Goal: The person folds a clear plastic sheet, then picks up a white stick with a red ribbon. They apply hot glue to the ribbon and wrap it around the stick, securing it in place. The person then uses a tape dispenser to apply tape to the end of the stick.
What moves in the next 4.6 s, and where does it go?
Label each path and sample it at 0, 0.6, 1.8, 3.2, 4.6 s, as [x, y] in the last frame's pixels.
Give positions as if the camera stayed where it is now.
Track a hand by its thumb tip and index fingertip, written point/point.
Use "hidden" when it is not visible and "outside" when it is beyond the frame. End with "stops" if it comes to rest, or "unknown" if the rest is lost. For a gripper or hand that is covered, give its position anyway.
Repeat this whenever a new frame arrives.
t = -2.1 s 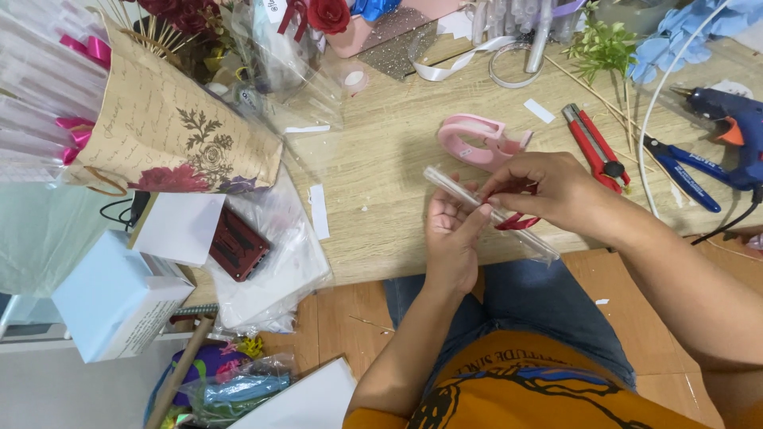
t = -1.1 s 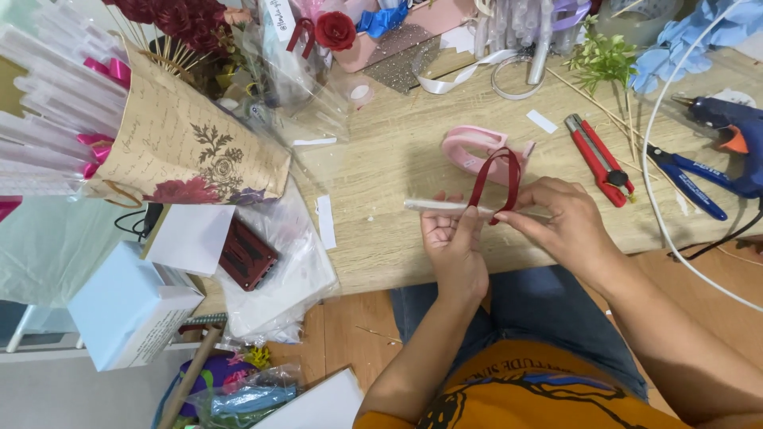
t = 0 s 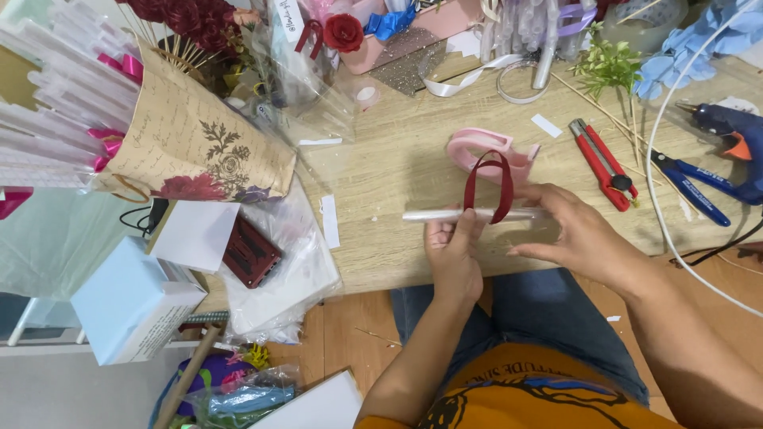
plastic-wrapped white stick with red ribbon: [477, 214] [470, 215] [493, 197] [456, 217] [435, 166]
left hand: [469, 211]/[459, 207] [451, 208]/[444, 207] [436, 212]/[436, 206] [490, 208]/[483, 210] [485, 158]/[480, 161]
right hand: [513, 251]/[511, 193] [531, 234]/[532, 213] [577, 183]/[579, 179] [532, 216]/[535, 210] [526, 130]/[527, 146]

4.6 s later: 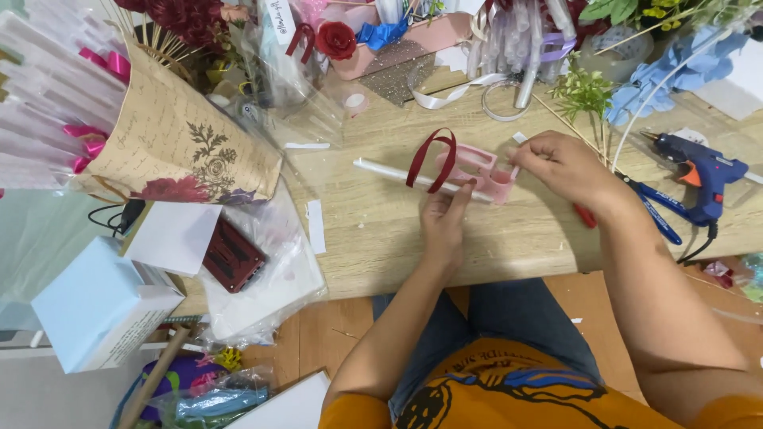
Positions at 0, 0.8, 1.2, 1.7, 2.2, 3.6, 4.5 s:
plastic-wrapped white stick with red ribbon: [426, 182] [431, 172] [434, 169] [430, 169] [430, 161] stops
right hand: [512, 153]/[512, 168] [504, 166]/[499, 166] [505, 175]/[503, 174] [503, 169]/[502, 172] [503, 157]/[504, 159] [530, 154]/[529, 161] [524, 163]/[527, 166]

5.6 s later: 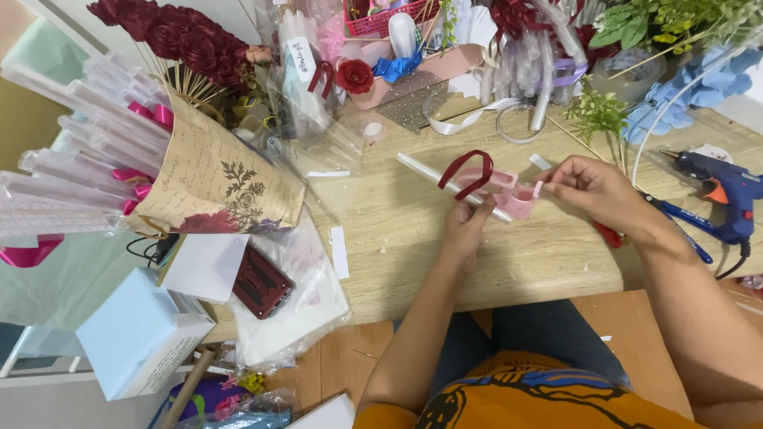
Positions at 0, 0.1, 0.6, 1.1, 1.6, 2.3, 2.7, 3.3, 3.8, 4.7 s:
plastic-wrapped white stick with red ribbon: [454, 187] [451, 188] [437, 214] [429, 219] [433, 212] [440, 228] [418, 234] [460, 241] [464, 233] [439, 218]
left hand: [494, 196]/[497, 198] [492, 198]/[495, 197] [488, 219]/[484, 216] [464, 217]/[459, 212] [470, 227]/[468, 226] [473, 245]/[478, 255] [460, 230]/[468, 234] [504, 243]/[505, 236] [513, 239]/[515, 219] [507, 243]/[493, 221]
right hand: [548, 190]/[553, 193] [559, 184]/[563, 183] [507, 238]/[529, 207] [521, 225]/[530, 201] [499, 248]/[496, 253] [491, 251]/[493, 237] [485, 253]/[484, 233] [503, 252]/[502, 237] [518, 251]/[513, 234] [521, 252]/[515, 239]

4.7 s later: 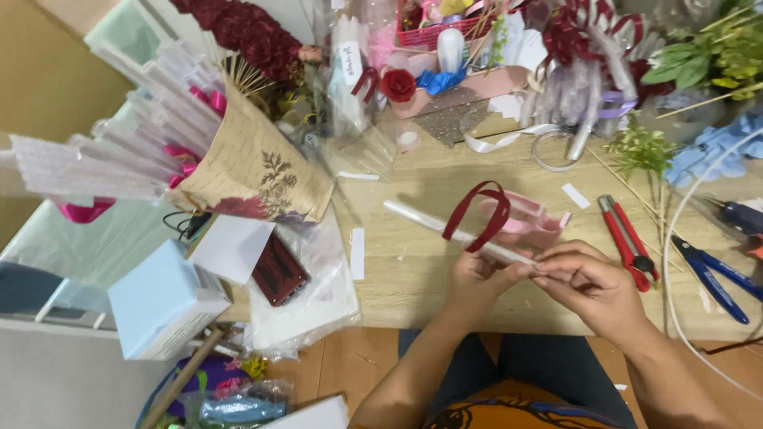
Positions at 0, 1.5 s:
left hand: [528, 271]/[516, 248] [413, 215]/[413, 203]
right hand: [541, 283]/[536, 268] [566, 213]/[580, 167]

